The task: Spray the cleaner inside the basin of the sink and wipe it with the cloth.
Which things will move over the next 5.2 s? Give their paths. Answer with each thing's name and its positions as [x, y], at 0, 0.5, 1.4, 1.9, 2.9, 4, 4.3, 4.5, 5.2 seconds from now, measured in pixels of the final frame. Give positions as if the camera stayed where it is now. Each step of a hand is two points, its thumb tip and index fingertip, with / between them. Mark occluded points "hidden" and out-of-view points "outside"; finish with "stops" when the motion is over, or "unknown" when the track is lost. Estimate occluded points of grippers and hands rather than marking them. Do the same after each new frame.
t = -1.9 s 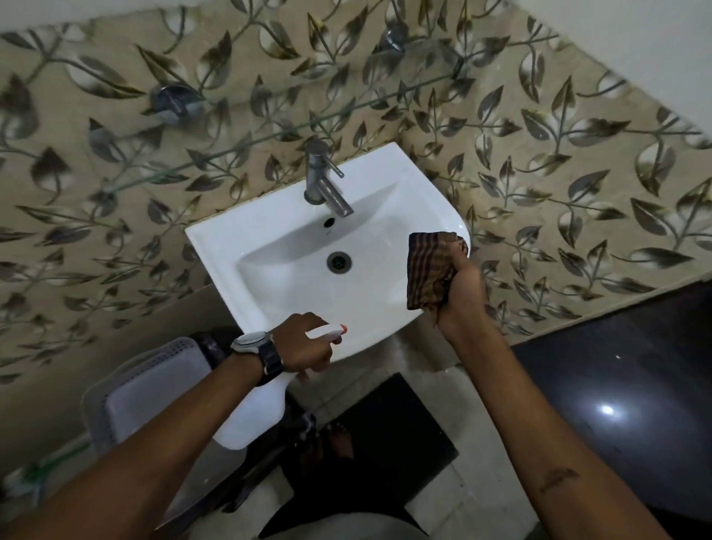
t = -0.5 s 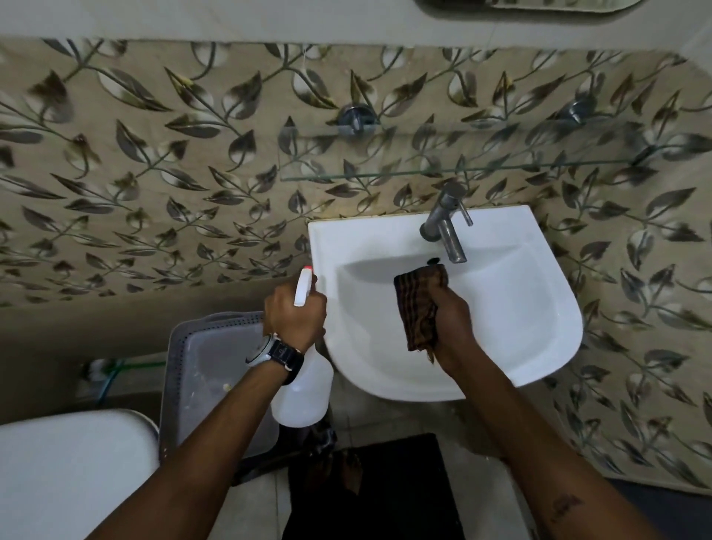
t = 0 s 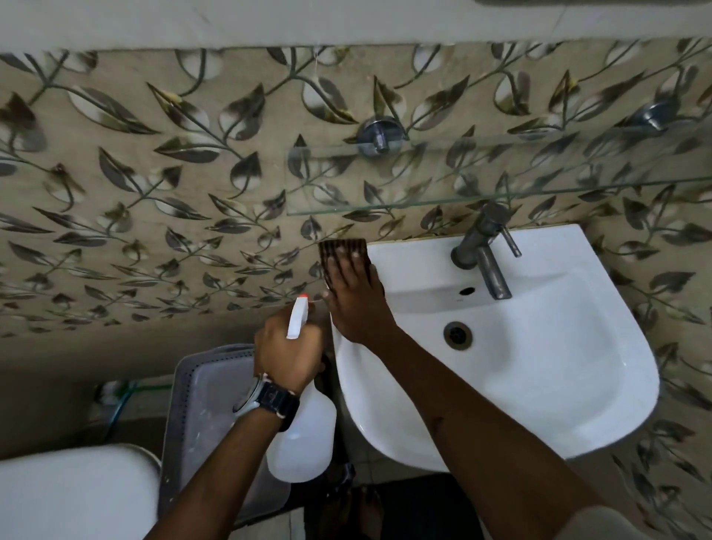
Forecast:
white spray bottle with red nozzle: [300, 406] [345, 369] [307, 368] [356, 363] [430, 307] [456, 324] [455, 348] [454, 360] [436, 362]
dark striped cloth: [344, 263] [435, 248] [352, 265] [442, 267] [579, 240] [578, 238] [604, 283] [637, 345] [626, 332]
left hand: [308, 321]/[314, 319] [358, 299]/[368, 288] [327, 297]/[329, 305] [378, 300]/[387, 280] [461, 278]/[473, 266] [474, 303]/[494, 292] [479, 323]/[494, 327] [487, 336]/[491, 344] [468, 337]/[480, 339]
right hand: [326, 294]/[335, 264] [423, 275]/[426, 252] [347, 291]/[347, 268] [459, 301]/[442, 272] [566, 252]/[572, 234] [571, 254]/[572, 236] [593, 302]/[595, 283] [622, 365]/[626, 343] [611, 350]/[616, 327]

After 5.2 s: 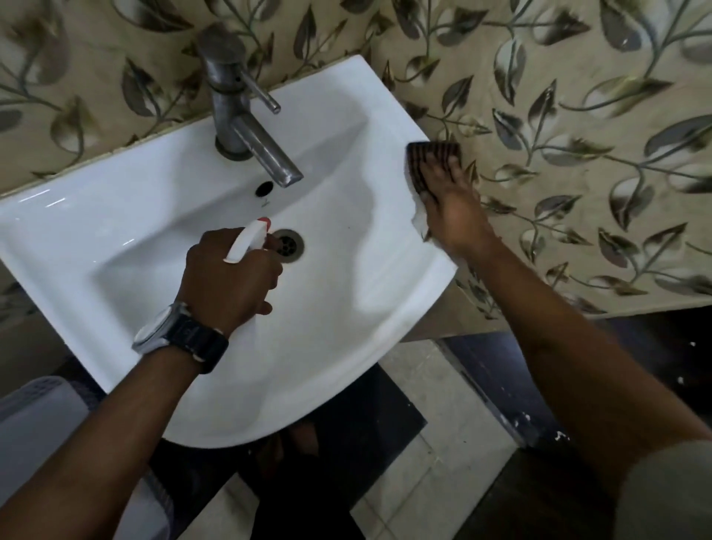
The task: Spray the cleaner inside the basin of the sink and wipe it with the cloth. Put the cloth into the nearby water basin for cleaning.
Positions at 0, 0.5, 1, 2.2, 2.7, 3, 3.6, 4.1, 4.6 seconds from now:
white spray bottle with red nozzle: [237, 306] [152, 408] [109, 525] outside outside outside outside outside outside
dark striped cloth: [434, 168] [360, 327] [377, 320] [34, 217] [57, 258] [48, 321] outside outside outside
left hand: [266, 254]/[281, 249] [185, 250]/[214, 259] [159, 366]/[173, 347] outside outside outside outside outside outside
right hand: [426, 193]/[425, 166] [353, 367]/[345, 328] [373, 358]/[365, 324] [31, 289]/[29, 232] [55, 322]/[34, 272] [91, 370]/[37, 341] outside outside [28, 473]/[1, 466]

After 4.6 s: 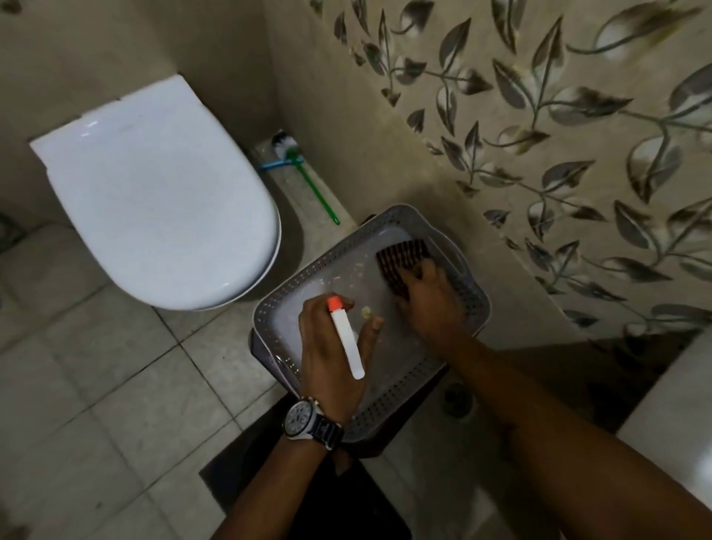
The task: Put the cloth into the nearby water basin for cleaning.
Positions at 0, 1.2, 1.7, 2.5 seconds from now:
white spray bottle with red nozzle: [347, 347] [338, 358] [338, 359] [345, 379]
dark striped cloth: [403, 265] [403, 284] [405, 294] [406, 283]
left hand: [372, 315]/[347, 308] [370, 332]/[335, 316] [372, 331]/[338, 317] [397, 445]/[333, 307]
right hand: [400, 295]/[403, 272] [414, 288]/[428, 283] [421, 290]/[432, 273] [426, 288]/[436, 269]

